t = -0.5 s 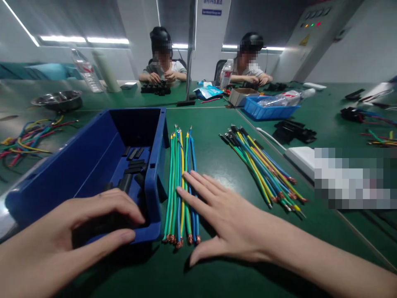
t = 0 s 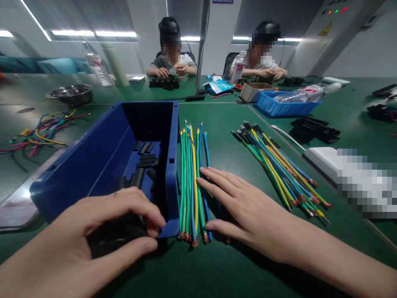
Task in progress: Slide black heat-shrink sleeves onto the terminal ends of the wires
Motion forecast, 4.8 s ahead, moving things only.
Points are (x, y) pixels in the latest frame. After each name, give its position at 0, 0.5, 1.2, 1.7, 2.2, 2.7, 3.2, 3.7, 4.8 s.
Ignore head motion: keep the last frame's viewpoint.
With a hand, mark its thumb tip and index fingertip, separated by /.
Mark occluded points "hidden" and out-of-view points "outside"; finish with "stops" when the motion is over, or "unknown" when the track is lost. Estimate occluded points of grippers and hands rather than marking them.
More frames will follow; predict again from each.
blue wire with metal terminal: (212, 184) (215, 185) (233, 182) (229, 187) (218, 187) (211, 181) stops
right hand: (203, 228)/(196, 179) (206, 208)/(202, 173) (226, 182)/(216, 170) outside/(253, 262) (228, 262)/(232, 249) (216, 245)/(214, 228) (211, 225)/(218, 230) (210, 226)/(218, 229) (213, 239)/(222, 224)

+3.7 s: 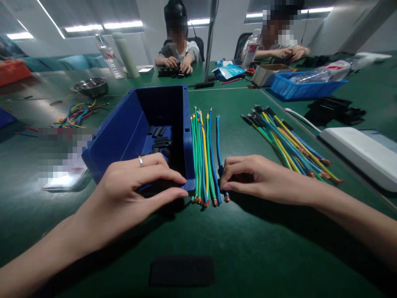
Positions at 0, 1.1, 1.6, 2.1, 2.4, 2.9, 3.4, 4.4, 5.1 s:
blue wire with metal terminal: (220, 157) (220, 158) (220, 159) (218, 160) (219, 158) (218, 156) (221, 155) (228, 154) (225, 150)
left hand: (184, 189)/(187, 186) (182, 190)/(185, 187) (183, 188)/(186, 186) (184, 188)/(186, 187) (183, 187)/(187, 186) (185, 188)/(187, 186) (186, 187)/(187, 185) (183, 188)/(187, 184) (170, 196)/(184, 191)
right hand: (220, 191)/(226, 197) (222, 204)/(230, 194) (224, 199)/(226, 190) (222, 199)/(219, 201) (225, 193)/(225, 195) (223, 182)/(225, 187) (224, 180)/(227, 184) (227, 182)/(233, 190) (218, 185)/(222, 172)

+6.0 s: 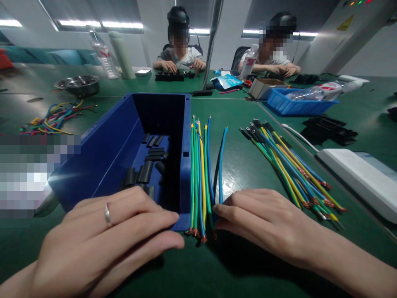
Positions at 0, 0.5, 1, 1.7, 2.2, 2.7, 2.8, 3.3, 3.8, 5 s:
blue wire with metal terminal: (220, 180) (222, 182) (223, 180) (224, 179) (241, 193) (238, 173) (236, 173) (283, 209) (265, 206) (245, 208)
black heat-shrink sleeve: hidden hidden hidden hidden hidden hidden hidden hidden (153, 215) (194, 210)
left hand: (172, 238)/(181, 222) (175, 233)/(181, 219) (176, 229)/(175, 224) (161, 212)/(175, 206) unknown
right hand: (222, 219)/(219, 217) (224, 218)/(238, 234) unknown

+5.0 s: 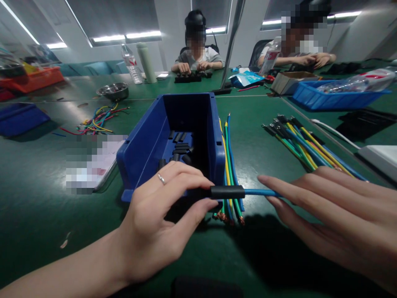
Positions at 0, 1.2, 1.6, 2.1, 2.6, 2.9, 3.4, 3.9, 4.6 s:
blue wire with metal terminal: (276, 194) (309, 208) (311, 210) (331, 165) (320, 178) (292, 214) (278, 219) (266, 224) (267, 221)
black heat-shrink sleeve: (227, 192) (230, 208) (231, 221) (282, 154) (249, 161) (239, 222) (229, 242) (234, 226) (233, 224)
left hand: (210, 194)/(214, 192) (205, 204)/(216, 213) (210, 224)/(220, 241) (215, 222)/(211, 200) (227, 211)/(199, 208) (222, 240)/(218, 214) (220, 246)/(222, 234) (223, 222)/(219, 216) (214, 219)/(215, 212)
right hand: (271, 194)/(260, 183) (262, 207)/(242, 195) (260, 206)/(246, 200) (310, 175)/(287, 159) (282, 163)/(275, 166) (267, 215)/(265, 222) unknown

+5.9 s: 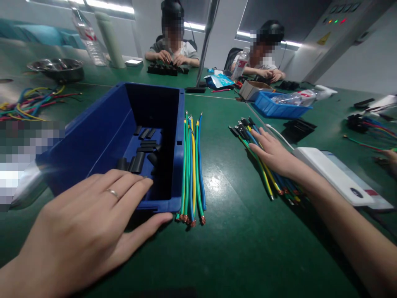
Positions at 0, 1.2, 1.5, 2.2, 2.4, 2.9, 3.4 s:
left hand: (162, 212)/(152, 186) (166, 216)/(151, 191) (167, 214)/(152, 189) (166, 210)/(156, 177) (166, 209)/(158, 185) (166, 211)/(136, 203) (162, 215)/(149, 208)
right hand: (248, 143)/(248, 131) (239, 149)/(247, 131) (240, 149)/(247, 131) (230, 158)/(225, 140) (201, 225)/(195, 163) (200, 215)/(190, 187) (197, 221)/(189, 191)

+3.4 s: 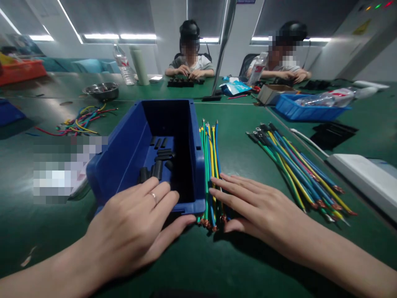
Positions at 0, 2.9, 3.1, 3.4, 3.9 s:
left hand: (188, 211)/(174, 205) (194, 215)/(180, 205) (194, 216)/(184, 203) (188, 207)/(179, 192) (186, 208)/(173, 202)

